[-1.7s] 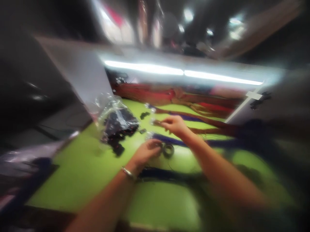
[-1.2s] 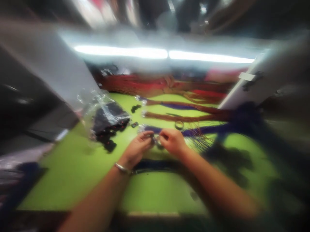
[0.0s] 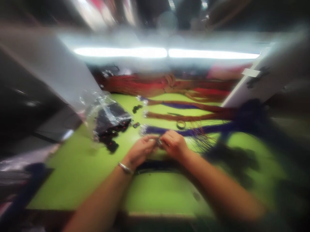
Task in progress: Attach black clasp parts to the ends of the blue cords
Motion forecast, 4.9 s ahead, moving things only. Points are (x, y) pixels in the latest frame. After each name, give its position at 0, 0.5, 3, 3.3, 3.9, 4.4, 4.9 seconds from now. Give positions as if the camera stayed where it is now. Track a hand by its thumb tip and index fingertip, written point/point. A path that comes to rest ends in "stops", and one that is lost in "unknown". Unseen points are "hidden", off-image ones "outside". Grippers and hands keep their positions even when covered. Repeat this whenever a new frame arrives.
small black clasp part: (136, 125) (136, 125) hidden (133, 131) (156, 140) stops
left hand: (157, 141)/(159, 138) (156, 141)/(158, 138) (132, 132)/(136, 128) (132, 135)/(136, 130) (157, 143)/(158, 136) (159, 146)/(160, 139) (159, 145)/(158, 139)
right hand: (163, 140)/(163, 143) (164, 140)/(165, 143) (148, 151)/(149, 155) (159, 144)/(161, 144) (165, 144)/(167, 148) (165, 147)/(167, 150) (163, 146)/(165, 149)

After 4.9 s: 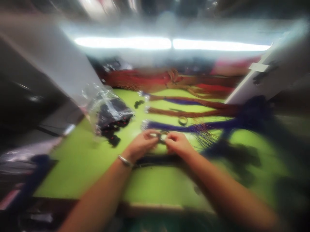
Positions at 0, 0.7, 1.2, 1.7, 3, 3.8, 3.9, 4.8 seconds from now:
small black clasp part: (159, 136) (159, 138) (156, 163) (156, 151) (159, 135) (159, 134) (159, 135) (157, 132)
thin blue cord: hidden hidden (156, 130) (154, 121) (162, 135) (163, 134) (164, 134) (161, 132)
left hand: (161, 140)/(160, 134) (160, 143)/(160, 139) (154, 173)/(159, 165) (155, 156)/(160, 150) (160, 139)/(159, 133) (160, 138)/(159, 132) (160, 138)/(159, 132) (157, 134)/(157, 129)
right hand: (164, 141)/(167, 144) (164, 144)/(165, 149) (158, 132)/(157, 134) (156, 121)/(156, 123) (164, 139)/(164, 141) (166, 137)/(165, 141) (166, 137)/(166, 141) (165, 133)/(164, 135)

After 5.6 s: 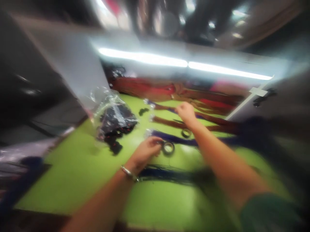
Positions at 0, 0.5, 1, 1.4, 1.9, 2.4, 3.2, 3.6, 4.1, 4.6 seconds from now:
small black clasp part: (160, 143) (162, 143) (162, 145) (164, 147) (165, 145) (166, 145) (167, 147) (168, 144) (233, 164) hidden
thin brown cord: (176, 111) (168, 140) (168, 142) (169, 144) (169, 143) (169, 144) (169, 146) (172, 143) hidden hidden
left hand: (163, 145)/(162, 141) (164, 147)/(162, 140) (162, 147)/(162, 140) (164, 149)/(163, 142) (165, 149)/(164, 142) (166, 151)/(166, 144) (167, 151)/(167, 146) (166, 148)/(165, 141) (170, 163)/(171, 161) (156, 144)/(156, 145)
right hand: (179, 109)/(176, 111) (170, 142)/(166, 143) (172, 143)/(168, 144) (173, 145)/(170, 149) (173, 146)/(172, 151) (172, 147)/(171, 152) (170, 148)/(169, 153) (171, 148)/(170, 147) (226, 163)/(225, 163) (231, 174)/(227, 166)

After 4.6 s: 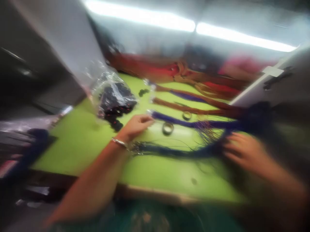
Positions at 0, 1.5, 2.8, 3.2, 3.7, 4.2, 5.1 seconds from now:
small black clasp part: hidden (154, 122) (164, 126) (164, 126) (163, 127) (155, 138) (158, 123)
left hand: (155, 123)/(155, 124) (155, 123)/(155, 118) (163, 128)/(165, 123) (163, 127)/(164, 122) (165, 130)/(165, 127) (153, 143)/(158, 140) (159, 125)/(161, 120)
right hand: (225, 153)/(223, 147) (164, 128)/(164, 133) (168, 132)/(169, 137) (167, 130)/(166, 134) (166, 133)/(166, 137) (166, 120)/(163, 121) (164, 116)/(161, 119)

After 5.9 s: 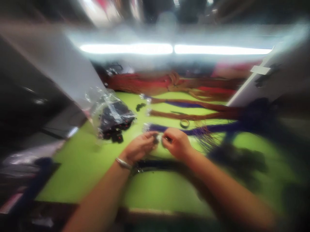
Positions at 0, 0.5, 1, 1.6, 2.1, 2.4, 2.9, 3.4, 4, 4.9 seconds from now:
thin brown cord: hidden hidden hidden hidden hidden hidden (176, 116) (179, 109) (160, 131) (164, 136)
left hand: (156, 140)/(158, 134) (158, 140)/(159, 136) (159, 140)/(159, 135) (159, 141)/(160, 135) (160, 142)/(161, 136) (160, 141)/(161, 136) (158, 138)/(158, 133) (158, 137)/(158, 133) (158, 137)/(159, 134) (162, 142)/(163, 136)
right hand: (164, 138)/(165, 142) (164, 141)/(164, 144) (164, 140)/(164, 142) (165, 140)/(166, 143) (164, 141)/(164, 144) (165, 141)/(164, 144) (177, 119)/(177, 119) (180, 111)/(179, 112) (163, 131)/(161, 134) (165, 139)/(165, 143)

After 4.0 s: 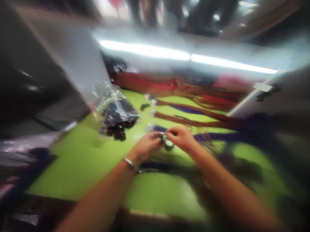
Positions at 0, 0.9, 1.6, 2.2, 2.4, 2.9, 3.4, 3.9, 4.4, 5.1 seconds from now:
small black clasp part: hidden hidden hidden hidden hidden hidden (121, 137) (126, 130) (156, 137) (166, 141)
thin brown cord: (166, 133) (168, 138) (169, 141) hidden hidden hidden hidden hidden hidden hidden
left hand: (165, 139)/(165, 136) (168, 144)/(168, 139) (168, 145)/(170, 141) (152, 129)/(152, 129) (146, 127)/(147, 126) (132, 121)/(132, 120) (121, 129)/(119, 132) (129, 136)/(128, 136) (158, 136)/(158, 131) (166, 139)/(168, 137)
right hand: (168, 134)/(166, 136) (170, 142)/(169, 145) (170, 143)/(169, 147) (245, 154)/(244, 153) (256, 159)/(251, 158) (152, 154)/(152, 155) (153, 155)/(151, 158) (166, 145)/(167, 148) (167, 147)/(168, 152) (171, 143)/(169, 147)

